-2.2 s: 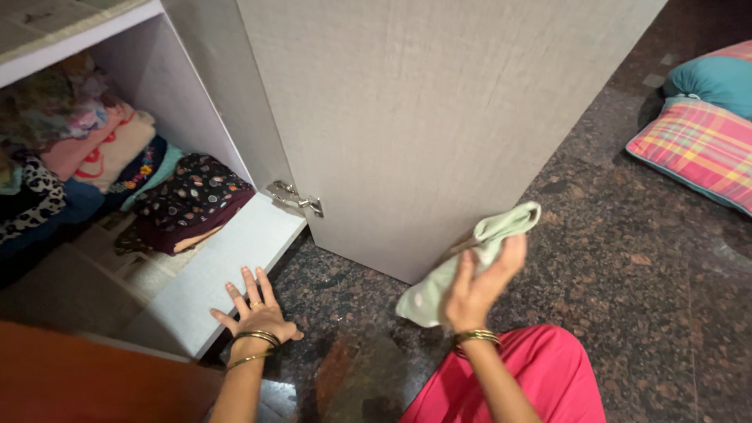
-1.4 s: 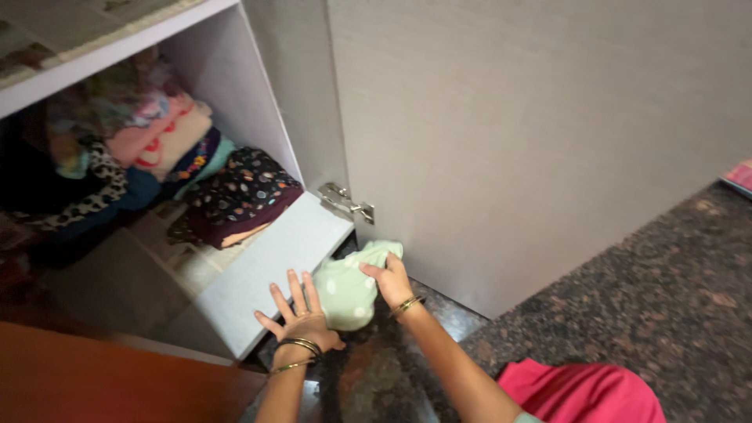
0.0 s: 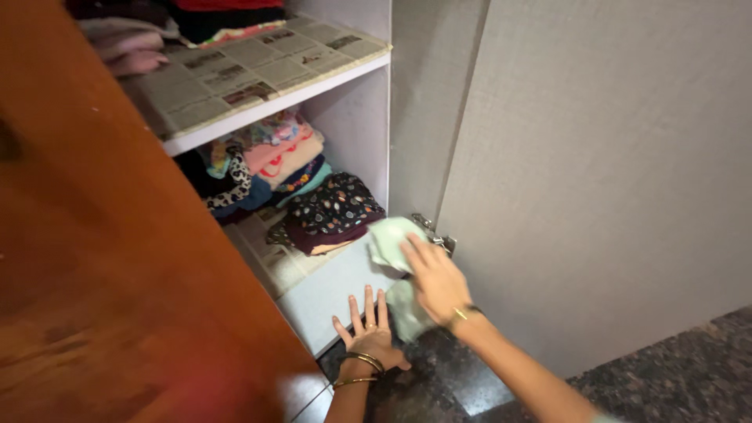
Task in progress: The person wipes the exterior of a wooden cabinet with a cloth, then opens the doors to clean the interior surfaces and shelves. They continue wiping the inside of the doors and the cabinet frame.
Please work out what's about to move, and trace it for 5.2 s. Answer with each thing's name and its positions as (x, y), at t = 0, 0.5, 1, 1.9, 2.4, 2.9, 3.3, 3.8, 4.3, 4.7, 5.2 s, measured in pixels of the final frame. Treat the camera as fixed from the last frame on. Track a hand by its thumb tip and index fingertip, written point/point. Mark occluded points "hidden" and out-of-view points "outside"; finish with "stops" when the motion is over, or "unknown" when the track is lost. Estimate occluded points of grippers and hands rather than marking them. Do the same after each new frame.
light green floral cloth: (397, 264) (358, 281) (309, 285) outside outside outside (422, 382) (364, 270) (208, 387) outside outside
left hand: (409, 371)/(376, 291) (398, 368)/(376, 303) (300, 342)/(291, 317) unknown
right hand: (424, 285)/(410, 251) (365, 291)/(336, 283) (309, 257)/(289, 232) outside outside outside/(214, 406) (421, 313)/(419, 286) (349, 257)/(348, 227) (224, 417)/(169, 404) outside outside

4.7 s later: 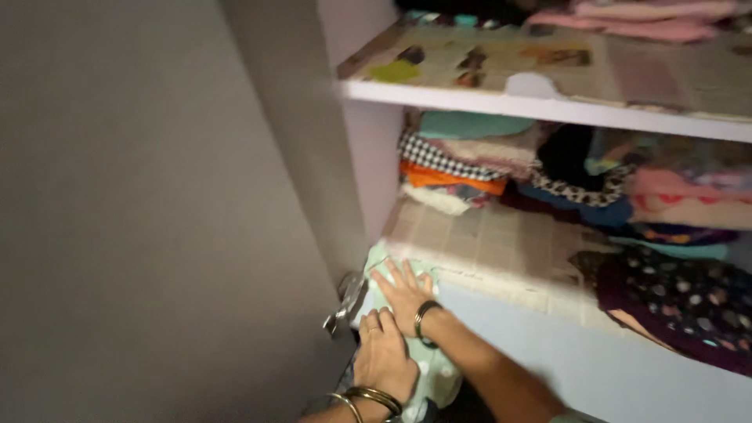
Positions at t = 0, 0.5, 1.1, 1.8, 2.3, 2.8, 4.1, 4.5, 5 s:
light green floral cloth: (417, 329) (430, 346) (453, 369) (243, 100) outside outside outside hidden hidden
left hand: (403, 361)/(386, 317) (365, 406)/(353, 372) outside/(278, 419) (139, 312)/(88, 224) unknown
right hand: (380, 318)/(370, 273) (401, 325)/(365, 304) (437, 310)/(414, 290) (231, 144)/(255, 91) outside outside unknown

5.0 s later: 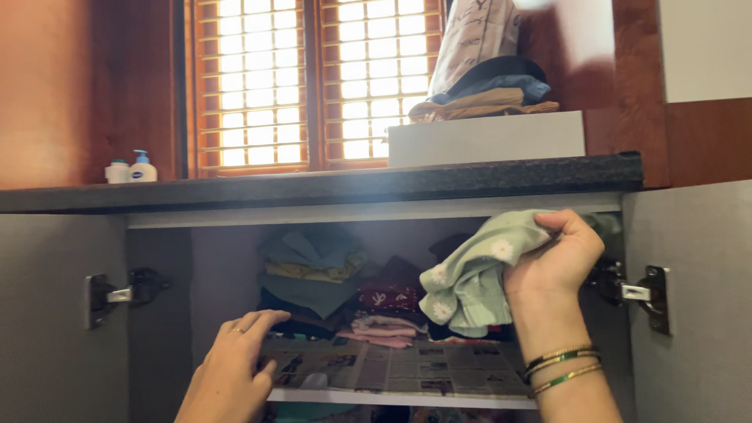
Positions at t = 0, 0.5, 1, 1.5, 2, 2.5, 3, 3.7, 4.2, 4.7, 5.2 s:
light green floral cloth: (482, 273) (203, 310) (273, 297) (431, 240) (474, 283) (144, 354) (147, 373) (175, 369) (133, 395) (106, 386) (147, 410)
left hand: (270, 364)/(287, 311) (151, 358)/(167, 304) (135, 338)/(135, 306) (259, 346)/(258, 305) (220, 352)/(222, 321) (113, 344)/(118, 304) (67, 349)/(83, 306) (67, 336)/(83, 300) (33, 314)/(66, 273) (16, 361)/(57, 319) outside/(16, 341)
right hand: (548, 217)/(551, 208) (251, 256)/(257, 235) (210, 274)/(195, 246) (439, 265)/(428, 225) (491, 252)/(553, 212) (157, 343)/(174, 286) (159, 331)/(158, 277) (188, 265)/(187, 256) (148, 320)/(145, 306) (99, 335)/(103, 297) (156, 313)/(149, 286)

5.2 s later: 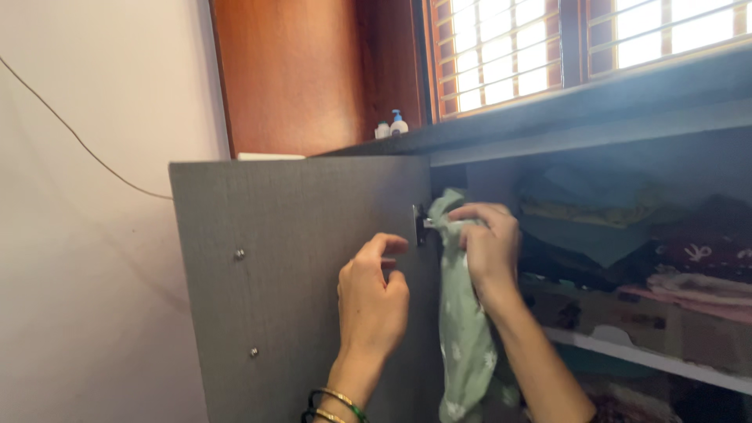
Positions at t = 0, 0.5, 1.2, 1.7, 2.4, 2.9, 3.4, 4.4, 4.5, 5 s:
light green floral cloth: (463, 311) (448, 314) (413, 250) (264, 280) (225, 276) (365, 292) (363, 301) (409, 304) (409, 313) (439, 368)
brown wooden cabinet door with grey inner face: (300, 300) (300, 300) (300, 300) (358, 280) (339, 256) (299, 288) (303, 290) (269, 272) (280, 278) (292, 298)
left hand: (390, 272)/(400, 244) (384, 267)/(394, 236) (191, 209)/(142, 190) (83, 218)/(128, 228) (51, 222)/(87, 223) (153, 166)/(170, 159) (155, 148)/(175, 152) (361, 235)/(356, 201) (383, 252)/(383, 217) (409, 337)/(421, 285)
right hand: (461, 236)/(452, 213) (458, 257)/(474, 242) (382, 149)/(381, 137) (183, 161)/(161, 139) (188, 207)/(162, 173) (376, 253)/(349, 236) (374, 272)/(352, 258) (427, 260)/(450, 232) (434, 263)/(447, 242) (459, 264)/(461, 254)

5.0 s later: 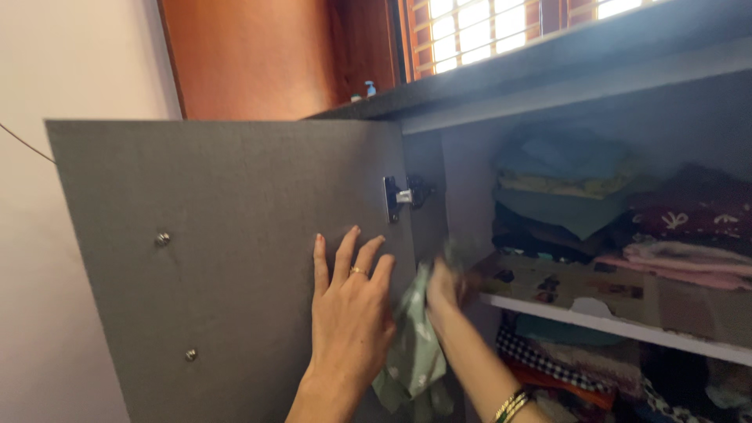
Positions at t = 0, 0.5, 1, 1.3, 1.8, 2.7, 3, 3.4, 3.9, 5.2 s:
light green floral cloth: (414, 341) (423, 412) outside outside outside (424, 380) (366, 282) (338, 234) (210, 251) (284, 295)
brown wooden cabinet door with grey inner face: (247, 276) (266, 287) (284, 327) (294, 329) (293, 333) (268, 293) (300, 277) (300, 277) (295, 238) (284, 288)
left hand: (377, 312)/(389, 258) (400, 337)/(418, 303) (435, 382)/(442, 360) (440, 394)/(447, 374) (430, 422)/(437, 401) (397, 357)/(411, 322) (260, 232)/(268, 192) (126, 178)/outside outside (169, 177)/(94, 131)
right hand: (432, 236)/(435, 226) (436, 337)/(441, 319) (436, 391)/(447, 375) outside outside/(466, 416) (431, 377)/(453, 347) (372, 275)/(410, 226) (338, 212)/(371, 145) (190, 253)/(171, 191) (253, 280)/(241, 219)

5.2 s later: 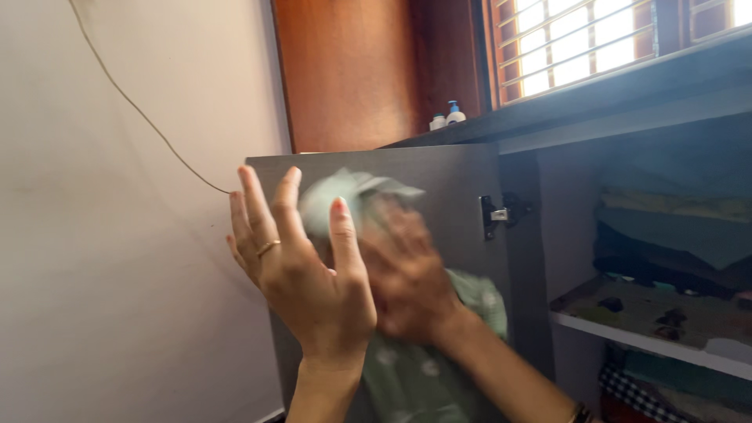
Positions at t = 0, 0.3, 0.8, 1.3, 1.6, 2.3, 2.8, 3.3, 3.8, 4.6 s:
light green floral cloth: (394, 300) (455, 267) (457, 282) (464, 336) (477, 353) (451, 341) (387, 353) (363, 403) (366, 382) (505, 389)
brown wooden cabinet door with grey inner face: (394, 294) (397, 296) (368, 296) (349, 296) (339, 291) (366, 291) (379, 312) (390, 323) (417, 336) (364, 327)
left hand: (338, 204)/(294, 174) (428, 249)/(393, 198) (444, 264)/(415, 210) (451, 276)/(432, 216) (446, 284)/(435, 224) (301, 227)/(261, 196) (229, 226)/(239, 223) (204, 227)/(240, 246) (266, 230)/(255, 226) (464, 326)/(440, 267)
right hand: (368, 285)/(363, 235) (452, 202)/(488, 163) (460, 224)/(493, 193) (468, 276)/(498, 243) (463, 341)/(488, 301) (419, 353)/(406, 320) (331, 358)/(319, 312) outside/(309, 383) (322, 363)/(339, 304) (435, 390)/(425, 348)

